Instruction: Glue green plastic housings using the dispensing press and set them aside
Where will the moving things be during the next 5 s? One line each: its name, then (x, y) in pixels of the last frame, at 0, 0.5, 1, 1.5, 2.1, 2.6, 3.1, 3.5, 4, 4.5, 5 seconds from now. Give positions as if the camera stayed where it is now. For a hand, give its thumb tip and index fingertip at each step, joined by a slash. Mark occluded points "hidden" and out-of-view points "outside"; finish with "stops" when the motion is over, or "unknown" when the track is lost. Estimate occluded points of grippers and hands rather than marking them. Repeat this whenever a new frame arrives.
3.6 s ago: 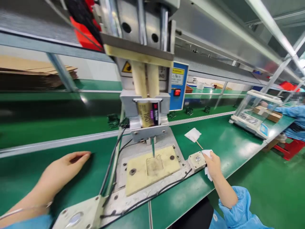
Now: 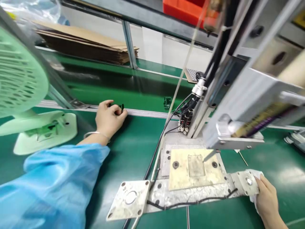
green plastic housing: (119, 109) (138, 138) (197, 191) (208, 168) (200, 163) stops
left hand: (127, 111)/(121, 115) (137, 142)/(130, 135) (196, 186)/(185, 167) (210, 166)/(199, 156) (170, 166)/(156, 143) (146, 179)/(138, 168) (146, 182)/(139, 172) (147, 182)/(139, 170) (146, 181)/(141, 173) stops
right hand: (254, 177)/(251, 180) (252, 175)/(250, 182) (254, 176)/(257, 188) (254, 175)/(256, 187) (253, 172)/(254, 185) (247, 174)/(257, 188) (247, 174)/(255, 188) (246, 175)/(253, 186) (249, 174)/(256, 188) (249, 174)/(255, 186) (249, 173)/(258, 189)

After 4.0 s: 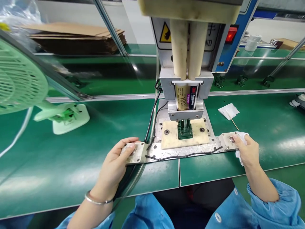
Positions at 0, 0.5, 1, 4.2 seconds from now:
left hand: (138, 143)/(137, 140) (137, 143)/(137, 140) (138, 144)/(138, 141) (183, 141)/(175, 116)

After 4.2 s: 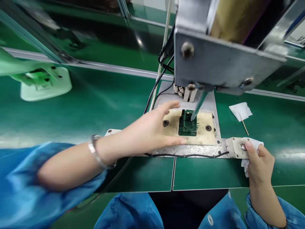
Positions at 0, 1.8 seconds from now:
white wiping cloth: (253, 149) (226, 218)
green plastic housing: (188, 123) (184, 197)
left hand: (186, 140)/(179, 105) (180, 226)/(181, 188)
right hand: (245, 142)/(248, 154) (209, 220)/(208, 215)

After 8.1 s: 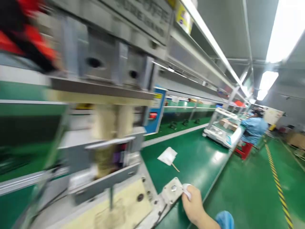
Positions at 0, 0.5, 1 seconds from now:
white wiping cloth: (187, 190) (190, 192) (193, 194)
right hand: (186, 192)/(184, 200) (188, 194)/(187, 203) (189, 196)/(195, 208)

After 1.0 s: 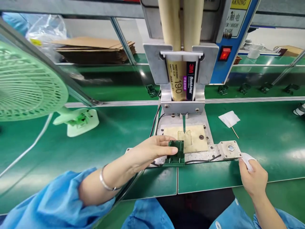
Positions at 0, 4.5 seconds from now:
white wiping cloth: (247, 161) (240, 151)
green plastic housing: (175, 153) (183, 138)
left hand: (183, 150)/(179, 140) (137, 151)/(137, 146)
right hand: (242, 159)/(246, 172) (233, 144)/(240, 155)

